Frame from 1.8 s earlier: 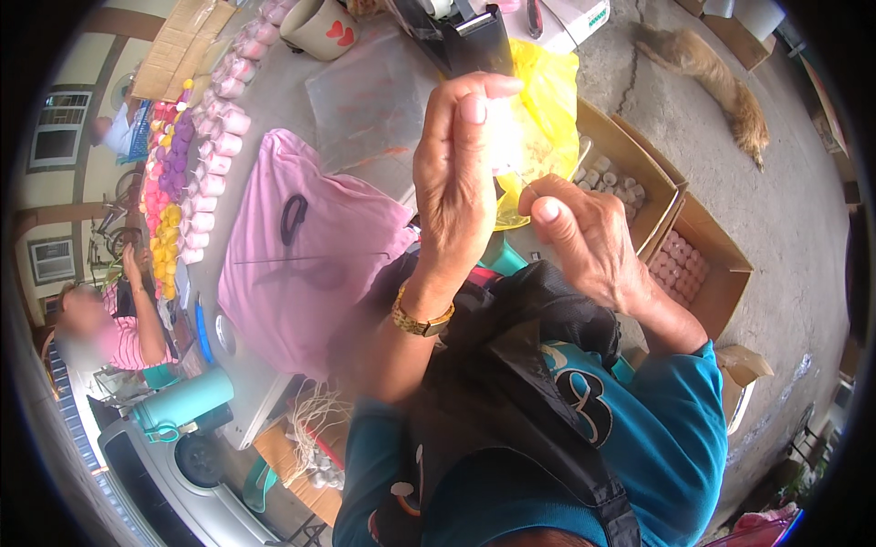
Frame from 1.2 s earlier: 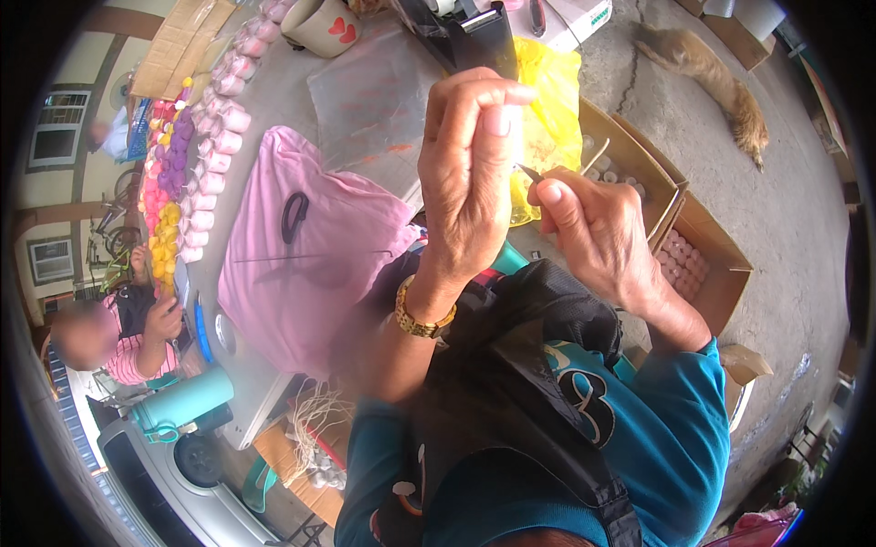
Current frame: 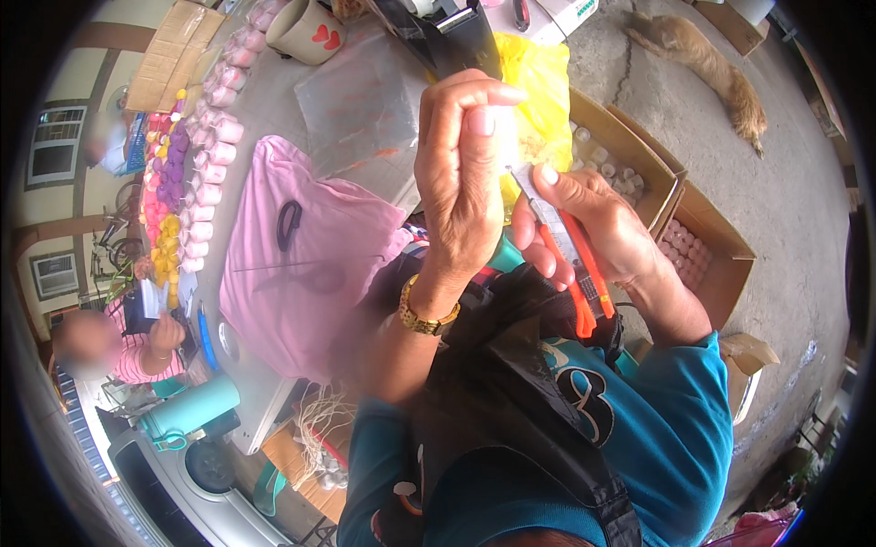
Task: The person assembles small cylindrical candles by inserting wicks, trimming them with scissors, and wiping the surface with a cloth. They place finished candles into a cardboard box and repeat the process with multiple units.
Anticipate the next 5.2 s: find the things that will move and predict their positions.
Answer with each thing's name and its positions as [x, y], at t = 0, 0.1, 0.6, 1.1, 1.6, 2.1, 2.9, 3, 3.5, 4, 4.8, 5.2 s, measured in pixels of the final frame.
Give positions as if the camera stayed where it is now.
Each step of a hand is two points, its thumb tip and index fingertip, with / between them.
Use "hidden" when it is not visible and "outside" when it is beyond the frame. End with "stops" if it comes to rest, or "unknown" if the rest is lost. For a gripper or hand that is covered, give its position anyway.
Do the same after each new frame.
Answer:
small pink candle: [505, 137] [500, 135] [468, 126] [491, 134] [318, 283] [279, 363] [253, 341] [251, 346] [244, 355] [251, 350] [269, 341] [273, 334]
orange utility knife: [569, 254] [569, 259] [599, 215] [486, 193] [381, 182] [305, 179] [274, 211] stops
white wick string: [605, 131] [608, 129] [627, 120] [655, 109] [403, 141] [249, 205] [253, 299] [261, 311] [269, 331] [267, 338] [283, 320] [291, 312]
left hand: [479, 108]/[509, 103] [465, 108]/[499, 97] [474, 134]/[467, 79] [507, 161]/[487, 74] [325, 319]/[294, 237] [288, 369]/[256, 342] [252, 349]/[230, 321] [253, 355]/[229, 324] [258, 364]/[217, 333] [255, 370]/[228, 319] [287, 347]/[243, 318] [292, 339]/[253, 318]
right hand: [542, 159]/[522, 241] [545, 155]/[521, 243] [599, 133]/[577, 182] [595, 142]/[617, 149] [502, 183]/[507, 164] [271, 235]/[259, 219] [264, 297]/[253, 291] [265, 309]/[254, 301] [273, 330]/[269, 316] [272, 332]/[265, 327] [295, 323]/[272, 323] [302, 310]/[283, 305]

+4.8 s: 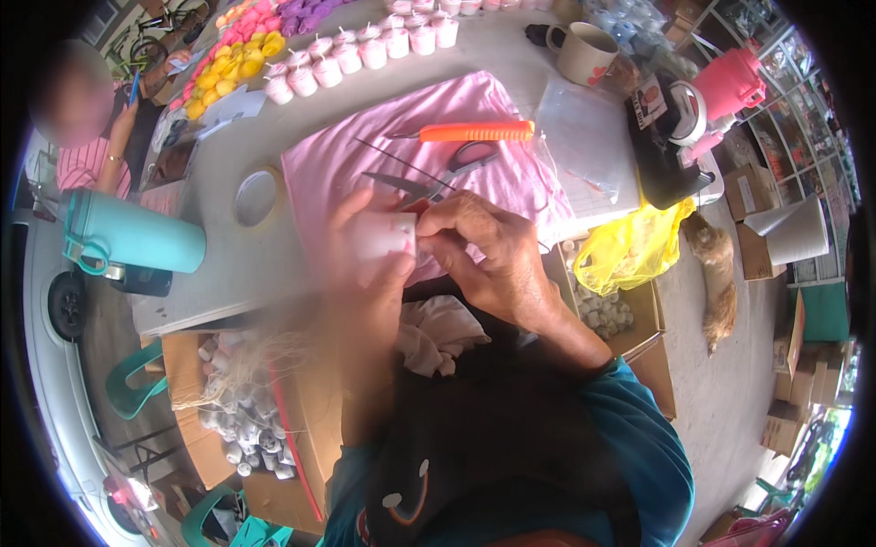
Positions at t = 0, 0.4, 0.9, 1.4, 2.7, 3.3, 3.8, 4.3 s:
small pink candle: [383, 237] [400, 234] [389, 238] [399, 238] [417, 275] [341, 333] hidden hidden
white wick string: [439, 231] [442, 230] [433, 240] [444, 235] [455, 290] [449, 218] [438, 272] [384, 262]
left hand: [406, 258]/[366, 188] [426, 255]/[386, 199] [414, 258]/[375, 192] [420, 262]/[385, 192] [402, 293]/[406, 176] [340, 322]/[362, 306] [425, 349]/[432, 335] [367, 340]/[362, 329]
right hand: [432, 242]/[425, 223] [450, 236]/[450, 217] [446, 247]/[443, 231] [454, 226]/[462, 222] [429, 234]/[432, 224] [599, 107]/[600, 108] [466, 343]/[454, 322] [493, 277]/[472, 279]

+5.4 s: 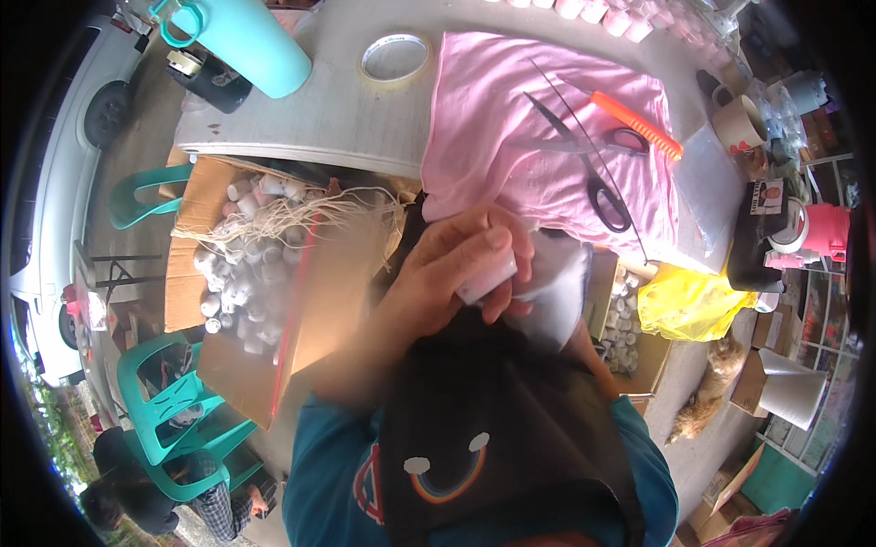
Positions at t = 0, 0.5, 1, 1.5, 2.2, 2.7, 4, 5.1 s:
small pink candle: [487, 273] [501, 273] [510, 306] [512, 306] [505, 360] [499, 378] [417, 206] [517, 185]
black-handled scissors: [584, 153] [584, 153] [584, 153] [584, 153] [584, 153] [584, 153] [584, 153] [623, 102]
white wiping cloth: [550, 284] [566, 260] [562, 260] [557, 252] [548, 281] [538, 297] [497, 287] [497, 287]
white wick string: hidden hidden hidden hidden hidden hidden [543, 168] [568, 191]
left hand: [497, 229]/[522, 251] [539, 307]/[536, 247] [537, 336]/[543, 309] [491, 305]/[557, 290] [486, 388]/[542, 350] [478, 401]/[529, 375] [474, 220]/[446, 172] [553, 202]/[538, 173]
right hand: [496, 279]/[490, 262] [524, 278]/[521, 263] [539, 292]/[536, 275] [531, 289]/[529, 271] [529, 290]/[529, 268] [528, 295]/[528, 271] [652, 155]/[657, 160] [612, 121]/[619, 116]

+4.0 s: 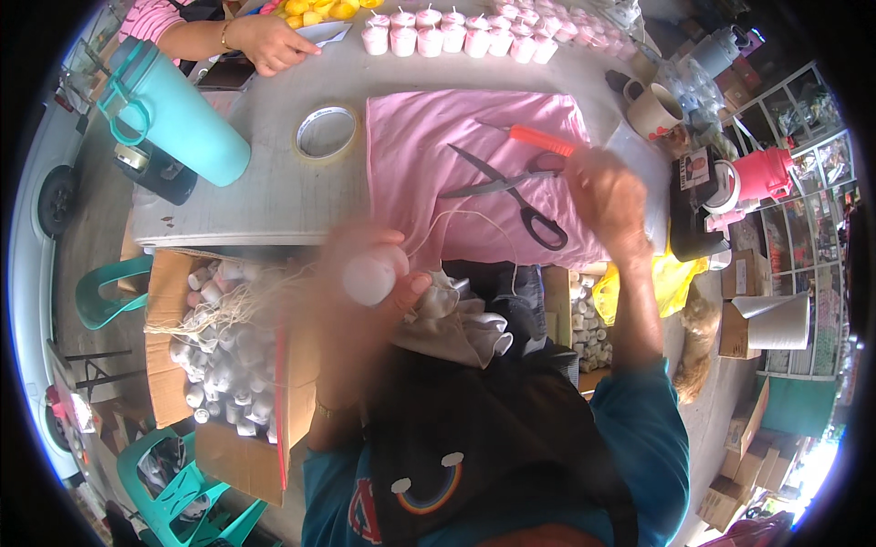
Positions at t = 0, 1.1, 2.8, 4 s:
small pink candle: [374, 273] [457, 233] [503, 133] hidden
black-handled scissors: [512, 187] [538, 133] [664, 179] [505, 306]
white wick string: [476, 215] [503, 228] hidden [415, 117]
left hand: [426, 275]/[393, 238] [492, 241]/[473, 218] [534, 145]/[515, 106] [445, 202]/[445, 175]
right hand: [574, 169]/[580, 172] [531, 152]/[536, 144] [657, 166]/[641, 143] [520, 355]/[481, 335]

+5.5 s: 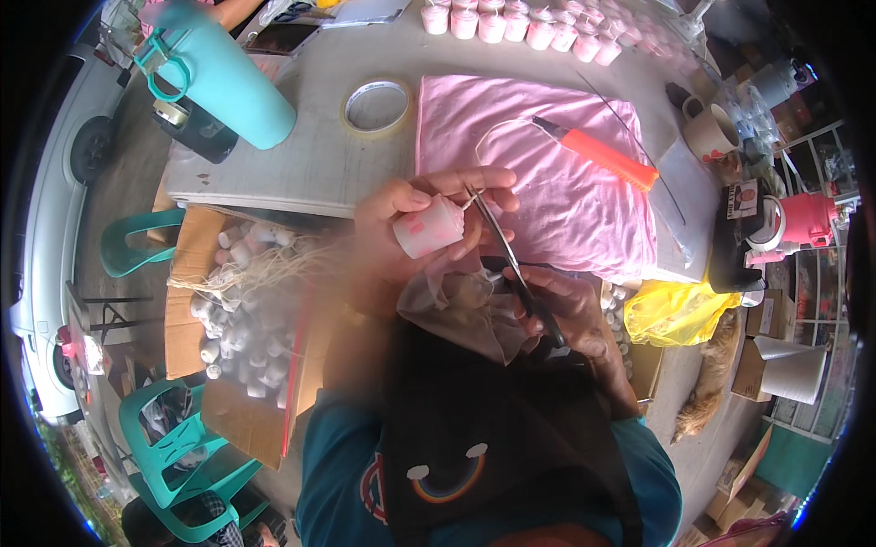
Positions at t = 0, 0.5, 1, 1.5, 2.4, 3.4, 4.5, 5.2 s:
small pink candle: [428, 227] [434, 227] [473, 87] hidden hidden hidden [528, 46] [528, 46]
small pink candle: hidden hidden hidden hidden hidden [232, 291] hidden [542, 308]
black-handled scissors: [520, 280] [518, 278] [569, 175] [570, 182] [564, 168] stops
white wiping cloth: [463, 306] [463, 306] [463, 306] [463, 306] [463, 306] [463, 306] [519, 265] [575, 309]
white wick string: [487, 133] [488, 132] [510, 100] outside hidden hidden hidden hidden
left hand: [414, 194]/[505, 176] [417, 201]/[510, 176] [486, 86]/[461, 28] [509, 37]/[511, 3] [235, 230]/[232, 227] [253, 293]/[224, 268] [500, 300]/[512, 255] [531, 293]/[547, 283]
right hand: [521, 326]/[509, 268] [517, 320]/[508, 269] [587, 198]/[588, 160] [585, 204]/[584, 171] [593, 182]/[580, 170] [544, 268]/[537, 256] [542, 255]/[542, 236] [602, 269]/[584, 248]

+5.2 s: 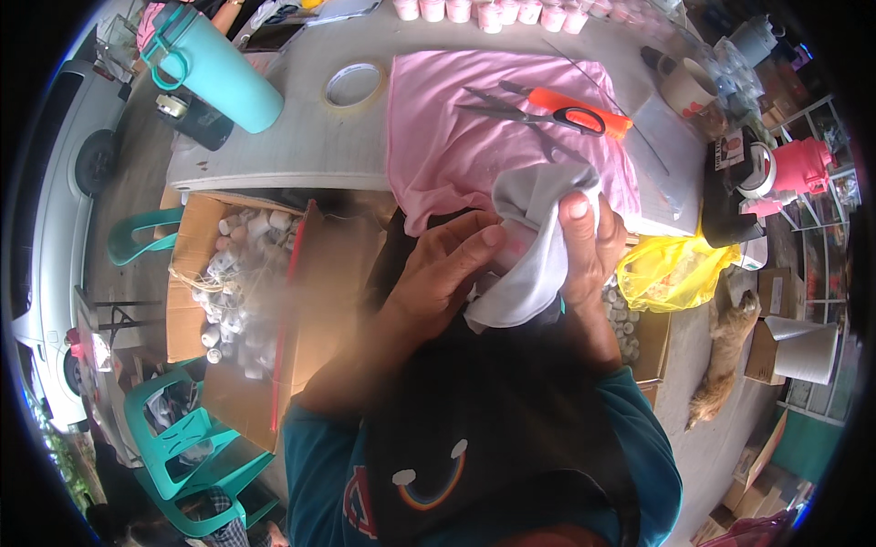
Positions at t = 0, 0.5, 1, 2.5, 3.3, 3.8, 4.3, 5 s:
small pink candle: [508, 246] [424, 193] [436, 227] [467, 178] [461, 172] [463, 175] [460, 173] [464, 181]
white wiping cloth: [538, 239] [490, 255] stops
white wick string: hidden hidden [497, 217] [493, 196] [517, 206] [530, 212] [494, 223] hidden
left hand: [492, 228]/[514, 225] [379, 177]/[428, 175] [436, 185]/[459, 196] [415, 153]/[469, 139] [447, 163]/[463, 135] [479, 179]/[450, 133] [478, 179]/[458, 131] [497, 199]/[464, 141]
right hand: [563, 198]/[548, 186] [501, 272]/[505, 251] [540, 225]/[528, 212] [498, 202]/[505, 191] [503, 202]/[507, 188] [492, 212]/[503, 184] [504, 215]/[510, 203] [503, 217]/[514, 179]

